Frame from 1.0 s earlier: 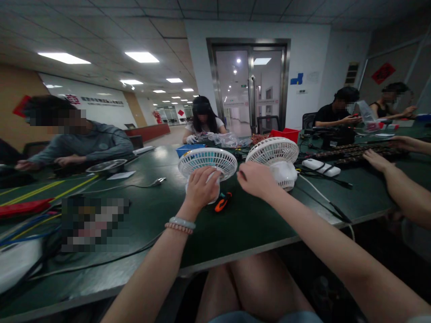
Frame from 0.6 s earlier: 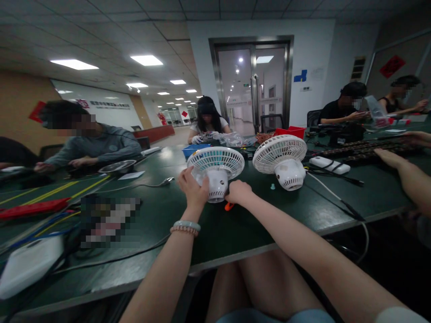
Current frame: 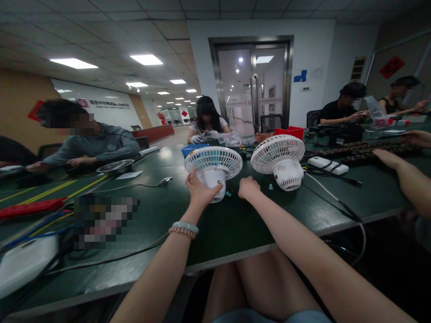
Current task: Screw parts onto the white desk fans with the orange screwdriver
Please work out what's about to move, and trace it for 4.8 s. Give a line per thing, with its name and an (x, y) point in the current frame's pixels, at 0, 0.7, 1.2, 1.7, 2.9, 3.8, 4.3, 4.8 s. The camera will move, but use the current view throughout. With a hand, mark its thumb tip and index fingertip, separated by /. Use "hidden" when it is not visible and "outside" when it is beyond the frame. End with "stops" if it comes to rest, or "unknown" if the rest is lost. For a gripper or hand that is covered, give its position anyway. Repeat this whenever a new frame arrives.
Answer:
small teal fan knob: (228, 194) (229, 193) (231, 189) (232, 185) (224, 184) (226, 183) stops
right hand: (241, 196)/(244, 184) (229, 196)/(225, 193) (234, 196)/(230, 195) (233, 190)/(229, 189) (224, 186)/(223, 182) (225, 186)/(225, 183) stops

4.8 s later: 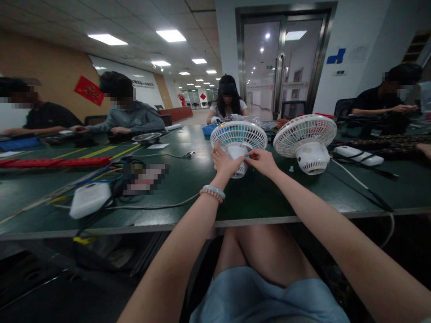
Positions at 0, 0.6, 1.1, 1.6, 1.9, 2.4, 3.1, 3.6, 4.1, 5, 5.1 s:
left hand: (241, 159)/(218, 143) (239, 159)/(218, 143) (239, 159)/(219, 145) (239, 160)/(223, 145) (241, 162)/(236, 148) (243, 162)/(245, 153) stops
right hand: (246, 160)/(246, 158) (245, 159)/(245, 157) (245, 159)/(244, 158) (244, 158)/(243, 158) (245, 158)/(243, 158) (245, 157)/(245, 150) (250, 150)/(248, 150) (255, 172)/(252, 173) (258, 171)/(253, 172) (256, 164)/(252, 164) (256, 160)/(251, 160)

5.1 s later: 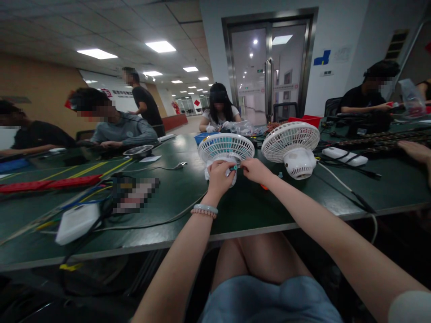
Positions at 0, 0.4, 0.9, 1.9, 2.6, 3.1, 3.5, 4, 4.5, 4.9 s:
right hand: (246, 170)/(241, 170) (240, 167)/(234, 167) (239, 167)/(233, 166) (236, 167)/(237, 169) stops

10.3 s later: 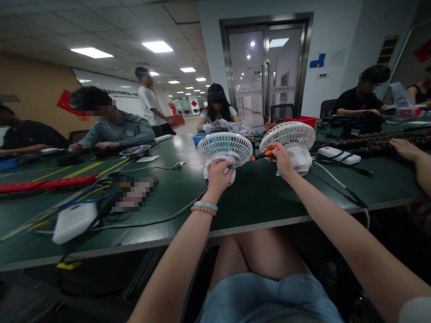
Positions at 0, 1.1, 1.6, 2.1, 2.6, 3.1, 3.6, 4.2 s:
right hand: (273, 149)/(268, 150) (275, 146)/(267, 149) (273, 146)/(266, 148) (272, 146)/(268, 151) (270, 147)/(267, 148) (271, 146)/(268, 150) (266, 150)/(268, 155) (269, 152)/(272, 162)

